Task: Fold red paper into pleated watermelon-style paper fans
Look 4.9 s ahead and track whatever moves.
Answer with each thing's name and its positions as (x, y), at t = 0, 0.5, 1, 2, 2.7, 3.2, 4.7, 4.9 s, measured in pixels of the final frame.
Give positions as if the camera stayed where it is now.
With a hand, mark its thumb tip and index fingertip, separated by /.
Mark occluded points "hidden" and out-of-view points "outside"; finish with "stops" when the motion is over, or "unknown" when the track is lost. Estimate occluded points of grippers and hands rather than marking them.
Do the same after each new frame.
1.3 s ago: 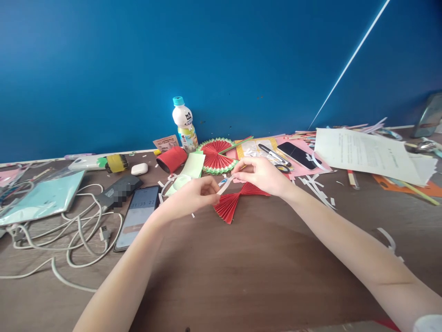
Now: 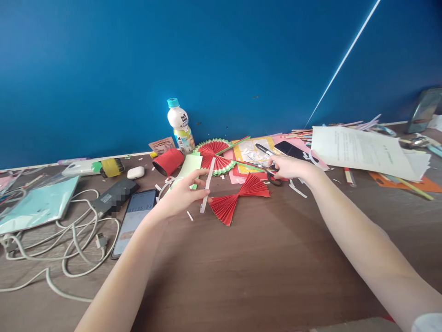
thin white tape roll: (204, 197) (199, 206) (201, 202) (208, 205) (209, 205) (210, 206) (199, 222) (199, 222)
black-handled scissors: (262, 169) (265, 168) (260, 182) (241, 192) (242, 192) (242, 192) (280, 173) (280, 173)
right hand: (277, 177)/(269, 168) (281, 174)/(271, 170) (258, 188)/(250, 184) (240, 199)/(233, 197) (239, 201)/(231, 197) (237, 201)/(231, 198) (248, 196)/(241, 186) (243, 193)/(243, 193)

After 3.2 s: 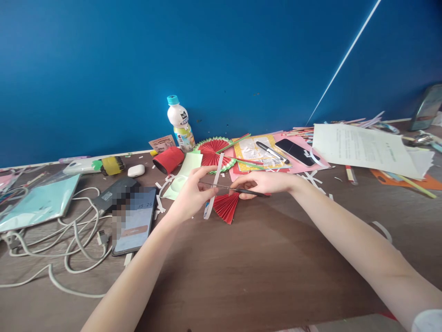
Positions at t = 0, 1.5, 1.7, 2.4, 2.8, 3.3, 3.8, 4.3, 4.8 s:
red pleated paper fan with green edge: (229, 203) (237, 197) (233, 200) (234, 187) (234, 189) (233, 190) (234, 191) stops
thin white tape roll: (210, 204) (199, 220) stops
black-handled scissors: (242, 190) (281, 171) stops
short white tape strip: hidden (209, 164) (209, 165) (228, 188) (228, 191) (229, 193) stops
left hand: (216, 189)/(218, 170) (207, 194)/(207, 169) (209, 188)/(209, 168) (223, 191)/(217, 197) (223, 193)/(219, 199) (223, 193)/(221, 200) (224, 194)/(221, 200) (221, 194)/(220, 201) (224, 198)/(220, 202)
right hand: (237, 198)/(231, 196) (248, 193)/(241, 184) (243, 191)/(243, 191) (240, 189)/(232, 192) (238, 192)/(233, 196) (240, 193)/(233, 197) (240, 195)/(232, 199) (234, 199)/(232, 199) (238, 197)/(236, 202)

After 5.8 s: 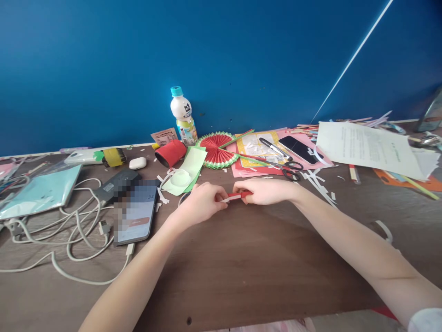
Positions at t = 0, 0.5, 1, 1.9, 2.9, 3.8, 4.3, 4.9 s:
red pleated paper fan with green edge: (238, 196) (234, 200) (232, 194) (231, 195) (230, 196) (245, 201) (252, 191) (239, 175)
short white tape strip: (233, 197) (228, 204) (233, 198) (231, 198) (231, 198) (240, 204) (238, 192) (233, 178)
left hand: (226, 204)/(228, 205) (227, 201)/(229, 208) (225, 200)/(225, 198) (221, 200)/(215, 202) (220, 197)/(219, 193) (226, 210)/(232, 199) (225, 194)/(230, 183) (223, 184)/(221, 175)
right hand: (247, 200)/(240, 199) (243, 198)/(245, 205) (245, 194)/(247, 201) (243, 195)/(241, 201) (242, 199)/(240, 205) (257, 205)/(248, 208) (255, 194)/(248, 197) (250, 168)/(241, 171)

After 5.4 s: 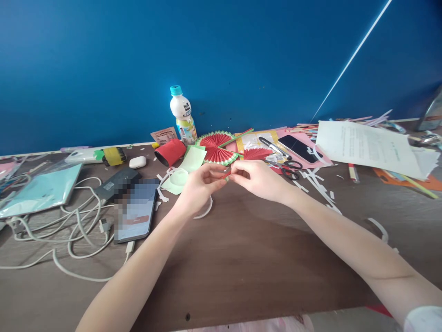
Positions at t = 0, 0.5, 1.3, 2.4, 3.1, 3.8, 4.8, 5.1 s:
red pleated paper fan with green edge: (249, 159) (245, 161) (242, 159) (243, 156) (232, 156) (245, 156) (241, 142) (244, 142)
short white tape strip: hidden hidden hidden hidden hidden (239, 170) (252, 178) (254, 179)
left hand: (230, 181)/(227, 171) (230, 184)/(227, 173) (230, 183)/(227, 174) (227, 185)/(226, 179) (227, 183)/(225, 180) (223, 173)/(214, 169) (197, 161)/(194, 155) (200, 163)/(199, 158)
right hand: (231, 177)/(236, 182) (232, 182)/(236, 185) (232, 181)/(237, 185) (237, 182)/(241, 185) (235, 180)/(237, 185) (245, 170)/(249, 176) (243, 171)/(234, 158) (244, 152)/(242, 157)

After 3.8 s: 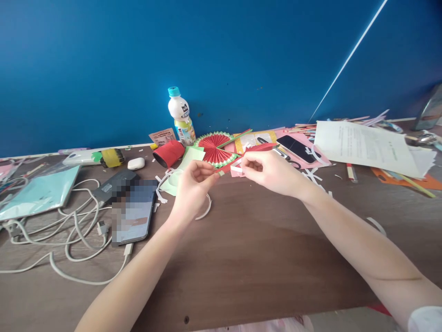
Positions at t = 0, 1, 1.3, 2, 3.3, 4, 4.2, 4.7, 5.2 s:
red pleated paper fan with green edge: (243, 157) (239, 143) (242, 143) (236, 153) (222, 165) (222, 166) (222, 166) (223, 168) (224, 170)
short white tape strip: (237, 171) (250, 179) stops
left hand: (222, 174)/(212, 170) (195, 162)/(193, 156) (198, 164)/(197, 159) (203, 162)/(196, 155) (218, 171)/(216, 175) (221, 173)/(218, 174) (221, 174)/(218, 176) (222, 176)/(219, 182) (226, 178)/(223, 180)
right hand: (243, 171)/(247, 177) (242, 172)/(233, 159) (242, 153)/(240, 158) (236, 161)/(234, 162) (225, 183)/(224, 182) (224, 186)/(224, 184) (223, 186)/(224, 184) (224, 189)/(224, 187) (224, 191)/(224, 188)

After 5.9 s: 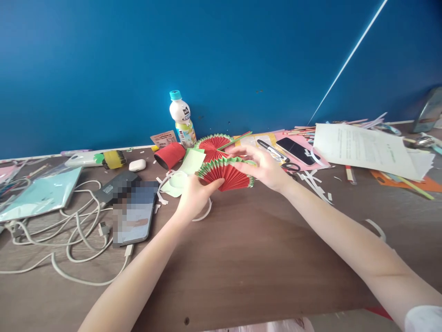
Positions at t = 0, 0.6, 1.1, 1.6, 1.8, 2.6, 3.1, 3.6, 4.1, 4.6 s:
red pleated paper fan with green edge: (226, 174) (231, 180) (234, 185) (234, 187) (218, 165) (217, 165) (219, 174) (221, 177) (223, 185) (224, 188)
left hand: (225, 179)/(222, 174) (230, 185)/(227, 178) (232, 189)/(227, 183) (232, 191)/(223, 192) (215, 172)/(211, 171) (216, 172)/(212, 173) (222, 184)/(217, 189) (224, 187)/(219, 191) (226, 196)/(222, 196) (220, 197)/(222, 189)
right hand: (237, 165)/(231, 156) (233, 172)/(233, 173) (231, 175)/(231, 175) (230, 174)/(229, 174) (243, 151)/(242, 144) (226, 173)/(227, 176) (224, 184)/(227, 179) (230, 182)/(227, 167) (233, 185)/(220, 179) (231, 198)/(218, 180)

